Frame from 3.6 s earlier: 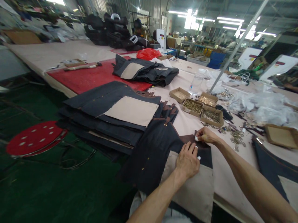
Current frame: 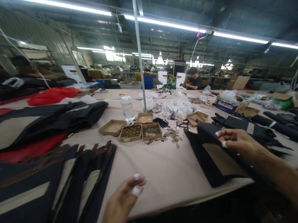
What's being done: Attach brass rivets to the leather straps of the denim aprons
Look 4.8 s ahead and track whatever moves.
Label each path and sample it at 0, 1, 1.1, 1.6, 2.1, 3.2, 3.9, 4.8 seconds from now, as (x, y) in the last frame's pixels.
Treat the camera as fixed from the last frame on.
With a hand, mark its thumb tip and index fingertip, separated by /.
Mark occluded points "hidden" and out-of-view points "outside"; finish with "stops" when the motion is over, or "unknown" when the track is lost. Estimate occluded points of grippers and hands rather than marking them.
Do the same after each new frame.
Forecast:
dark denim apron with yellow sticker: (226, 152) (147, 216) (148, 217) outside stops
left hand: (139, 190)/(140, 181) (143, 198)/(144, 182) (149, 194)/(148, 179) (148, 194)/(147, 179) (149, 195)/(146, 181) (158, 190)/(154, 177) (157, 190)/(153, 176) (155, 190)/(151, 177)
right hand: (221, 145)/(217, 138) (164, 154)/(163, 152) (162, 150)/(160, 149) (160, 146)/(160, 145) (162, 148)/(163, 148) (156, 164)/(157, 166) (154, 166)/(158, 161) (159, 146)/(160, 145)

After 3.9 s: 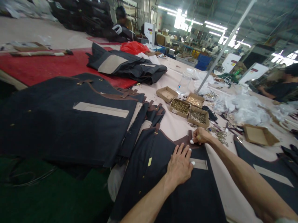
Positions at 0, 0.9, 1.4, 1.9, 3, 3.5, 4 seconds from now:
dark denim apron with yellow sticker: (172, 178) (172, 178) (172, 178) (172, 178) (172, 178) (173, 179) (182, 184)
left hand: (194, 164)/(193, 150) (193, 163)/(191, 150) (193, 163)/(191, 151) (193, 165)/(192, 153) (192, 164)/(191, 151) (191, 165)/(189, 159) (217, 204)/(221, 186)
right hand: (191, 142)/(196, 140) (201, 128)/(200, 128) (200, 129)/(199, 130) (198, 132)/(201, 135) (192, 142)/(194, 141) (201, 147)/(205, 147) (237, 162)/(225, 161)

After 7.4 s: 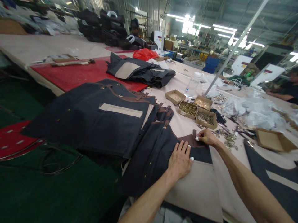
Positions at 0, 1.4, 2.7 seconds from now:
right hand: (197, 139)/(199, 140) (208, 132)/(209, 134) (194, 140)/(197, 138)

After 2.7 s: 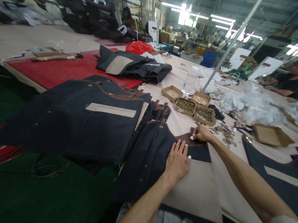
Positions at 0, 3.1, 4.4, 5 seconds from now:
dark denim apron with beige pocket: (277, 181) hidden (171, 172) (171, 172)
left hand: (190, 157)/(189, 146) outside/(263, 202) (199, 158)/(204, 147) (202, 163)/(205, 150)

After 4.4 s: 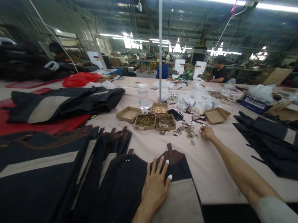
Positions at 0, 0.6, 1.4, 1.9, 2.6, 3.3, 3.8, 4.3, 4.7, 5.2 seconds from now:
left hand: (168, 175)/(169, 161) (171, 179)/(171, 164) (173, 180)/(171, 166) (172, 180)/(170, 166) (171, 179)/(170, 165) (171, 182)/(170, 168) (172, 182)/(170, 169) (172, 181)/(170, 167) (172, 180)/(170, 166) (173, 183)/(171, 170)
right hand: (201, 132)/(200, 131) (201, 133)/(203, 134) (175, 159)/(177, 160) (175, 159)/(177, 160) (174, 159)/(177, 155) (174, 141)/(176, 142) (173, 155)/(174, 156) (173, 159)/(175, 158) (171, 160)/(174, 157) (170, 163)/(174, 158)

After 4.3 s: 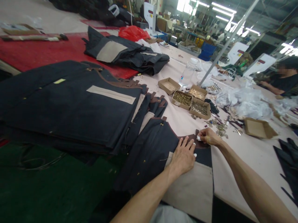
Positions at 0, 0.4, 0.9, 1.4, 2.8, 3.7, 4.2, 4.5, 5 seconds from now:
dark denim apron with beige pocket: (165, 166) (165, 166) (165, 166) (167, 167) (175, 164) (167, 163) stops
left hand: (196, 156)/(197, 145) (196, 155)/(196, 144) (196, 158)/(197, 147) (199, 167)/(193, 159) (156, 139)/(158, 127) (199, 152)/(201, 143) stops
right hand: (199, 140)/(200, 140) (196, 140)/(199, 139) (195, 141)/(199, 140) (207, 153)/(210, 151) (209, 140)/(210, 136) (208, 125)/(208, 126) (211, 124)/(210, 124) (208, 125)/(208, 126) (207, 128)/(208, 130)

